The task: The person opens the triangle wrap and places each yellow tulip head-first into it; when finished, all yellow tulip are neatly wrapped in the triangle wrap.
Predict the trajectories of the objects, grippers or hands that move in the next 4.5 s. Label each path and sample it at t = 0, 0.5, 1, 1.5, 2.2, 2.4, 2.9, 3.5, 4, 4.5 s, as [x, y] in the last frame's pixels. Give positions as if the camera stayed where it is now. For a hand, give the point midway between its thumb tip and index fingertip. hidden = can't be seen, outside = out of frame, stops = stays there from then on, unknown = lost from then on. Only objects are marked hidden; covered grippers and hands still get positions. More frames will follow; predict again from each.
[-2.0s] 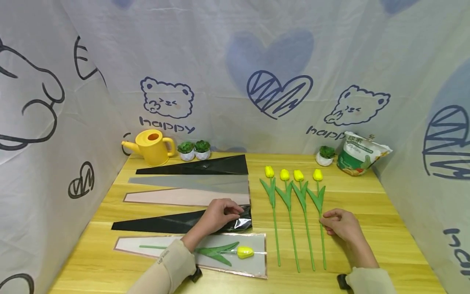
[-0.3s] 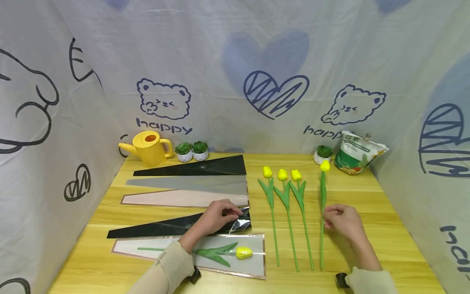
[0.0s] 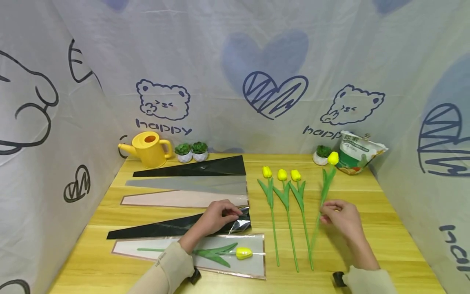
yellow tulip: [324, 198] [330, 190] [315, 190] [299, 195] [284, 199] [280, 200] [272, 204] [265, 204] stops
right hand: [315, 203] [313, 195] [298, 194] [284, 197] [269, 201] [264, 204] [257, 206] [252, 207] [267, 194] [286, 183]

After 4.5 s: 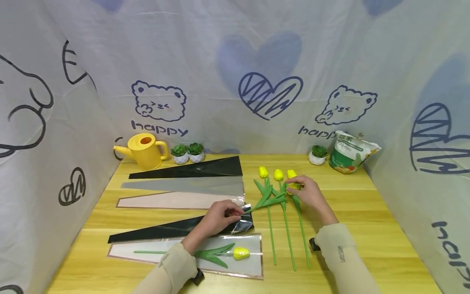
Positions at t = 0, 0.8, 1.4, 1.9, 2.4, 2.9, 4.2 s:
yellow tulip: [260, 205] [260, 207] [261, 205] [265, 208] [259, 212] [254, 215] [239, 219]
black triangular flower wrap: [187, 228] [187, 227] [188, 227] [189, 226] [191, 225] [193, 225] [195, 224]
right hand: [283, 183] [279, 193] [282, 194] [287, 199] [282, 204] [275, 208] [257, 211]

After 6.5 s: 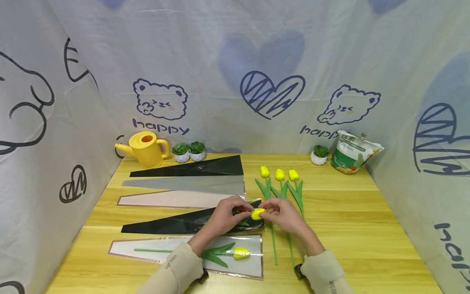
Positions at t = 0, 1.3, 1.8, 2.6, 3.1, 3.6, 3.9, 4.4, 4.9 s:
yellow tulip: [226, 220] [224, 220] [220, 219] [216, 219] stops
left hand: [250, 209] [239, 212] [240, 211] [239, 211] [235, 211] [236, 212] [236, 213] [235, 210] [231, 186]
right hand: [257, 208] [256, 208] [255, 210] [253, 209] [260, 204] [256, 209] [255, 211] [261, 207] [292, 197]

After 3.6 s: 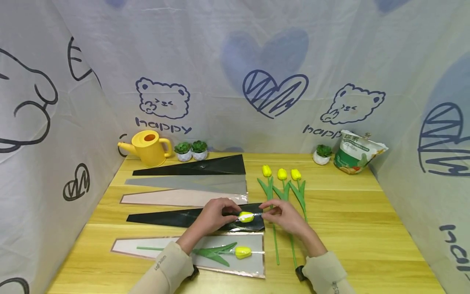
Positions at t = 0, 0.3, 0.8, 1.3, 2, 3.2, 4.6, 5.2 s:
left hand: [238, 212] [238, 212] [237, 209] [233, 185] [236, 192] [237, 193] [235, 191] [235, 188]
right hand: [258, 208] [257, 210] [263, 207] [294, 197] [302, 207] [298, 211] stops

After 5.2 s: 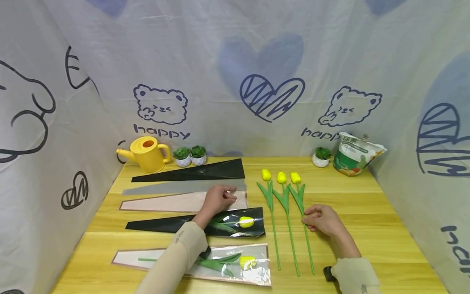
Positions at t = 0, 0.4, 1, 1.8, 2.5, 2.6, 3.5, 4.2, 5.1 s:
yellow tulip: [302, 210] [302, 210] [302, 210] [302, 210] [305, 207] [306, 205] [313, 189] [318, 180] [293, 188]
right hand: [299, 215] [299, 214] [299, 214] [298, 215] [302, 212] [302, 209] [304, 193] [301, 184] [278, 187]

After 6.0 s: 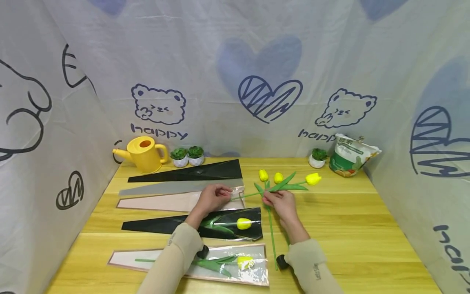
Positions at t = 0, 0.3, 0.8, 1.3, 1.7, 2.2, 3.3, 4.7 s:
yellow tulip: [275, 189] [271, 189] [265, 189] [263, 190] [262, 191] [263, 198] [263, 198] [246, 198]
right hand: [262, 189] [257, 190] [253, 191] [250, 191] [250, 192] [268, 186] [283, 192] [265, 193]

